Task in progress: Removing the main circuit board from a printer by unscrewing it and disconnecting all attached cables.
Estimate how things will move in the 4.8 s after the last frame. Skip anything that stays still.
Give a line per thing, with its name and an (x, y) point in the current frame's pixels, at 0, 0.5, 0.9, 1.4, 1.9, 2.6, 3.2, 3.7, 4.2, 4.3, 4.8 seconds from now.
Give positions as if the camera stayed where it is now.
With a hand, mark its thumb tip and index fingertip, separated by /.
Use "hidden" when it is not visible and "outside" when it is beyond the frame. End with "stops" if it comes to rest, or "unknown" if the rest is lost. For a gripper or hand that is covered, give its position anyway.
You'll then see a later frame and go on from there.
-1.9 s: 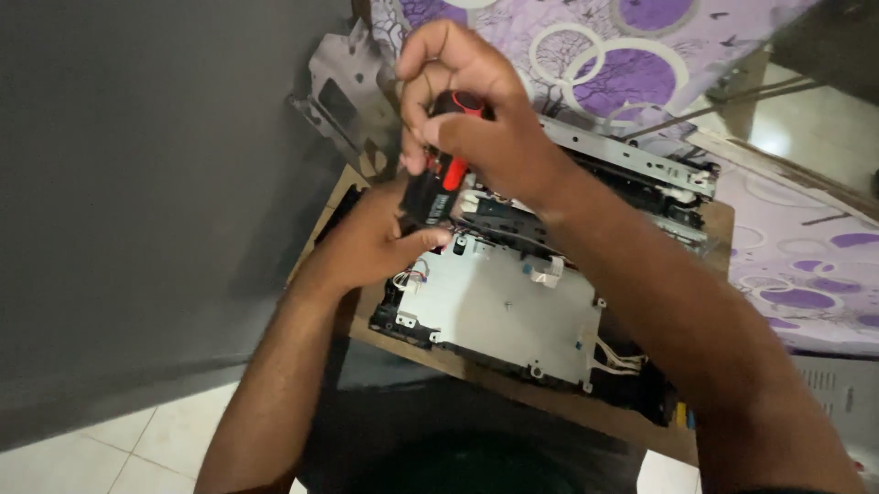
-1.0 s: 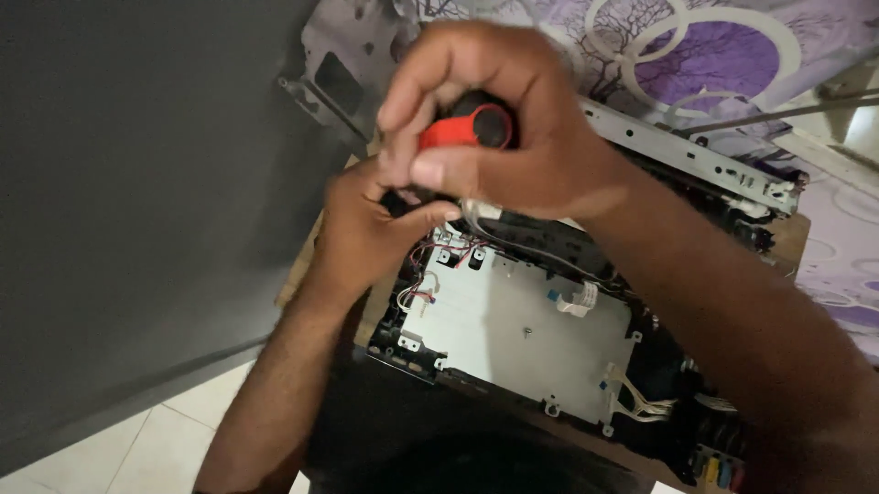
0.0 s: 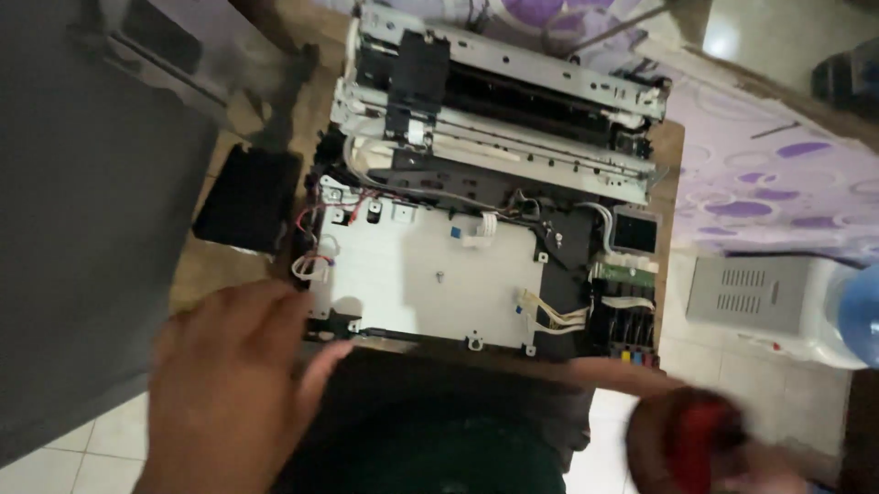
red and black screwdriver: (687, 442) (592, 428) (601, 416) (580, 420) (588, 439) (602, 440) (610, 410) (638, 410) (595, 420) (586, 425) (597, 409)
left hand: (350, 357)/(323, 302) (364, 349)/(322, 303) (367, 352)/(294, 289) (342, 366)/(317, 288) (372, 372)/(369, 334) (355, 337)/(349, 336) (316, 320)/(294, 295) (293, 314)/(300, 286) (327, 325)/(309, 300) (320, 318)/(307, 285) (327, 316)/(298, 275)
right hand: (734, 477)/(595, 363) (587, 431)/(537, 344) (586, 417)/(544, 340) (549, 453)/(551, 337) (559, 444)/(539, 350) (596, 431)/(542, 350) (614, 418)/(549, 353) (636, 393)/(598, 362) (554, 397)/(567, 340) (552, 360)/(560, 361) (601, 417)/(521, 353)

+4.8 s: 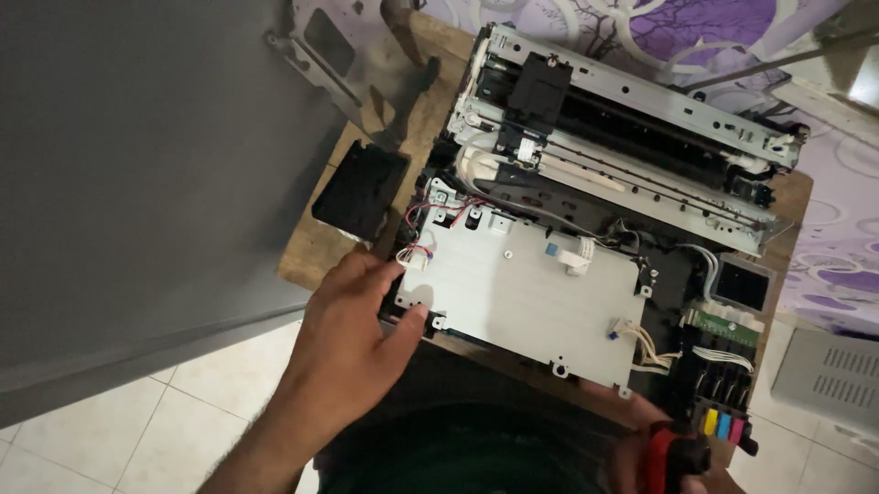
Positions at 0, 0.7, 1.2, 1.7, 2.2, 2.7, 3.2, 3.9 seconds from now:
red and black screwdriver: (676, 460) (751, 478) outside (694, 91) (474, 91) (467, 104) (471, 108) (465, 119)
circuit board with silver metal shield plate: (522, 292) (505, 279) stops
left hand: (421, 307)/(398, 264) (408, 280)/(406, 272) (417, 279)/(407, 280) (411, 277)/(408, 276) (405, 278)/(401, 285) stops
right hand: (683, 468)/(595, 384) outside/(691, 410) outside (706, 84)/(670, 46) (487, 71)/(445, 90) (472, 90)/(437, 101) (473, 99)/(440, 107) (534, 72)/(461, 48)

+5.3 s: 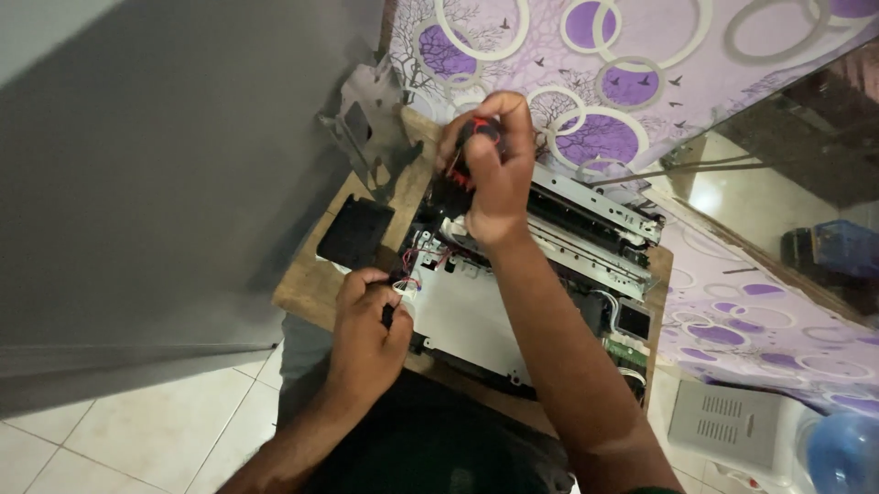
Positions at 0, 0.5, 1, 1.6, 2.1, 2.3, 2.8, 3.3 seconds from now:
right hand: (482, 114)/(477, 120) (508, 106)/(476, 114) (504, 114)/(463, 121) (494, 104)/(447, 108) (492, 116)/(449, 114) (498, 102)/(474, 119) (475, 147)/(443, 138) (490, 152)/(469, 128)

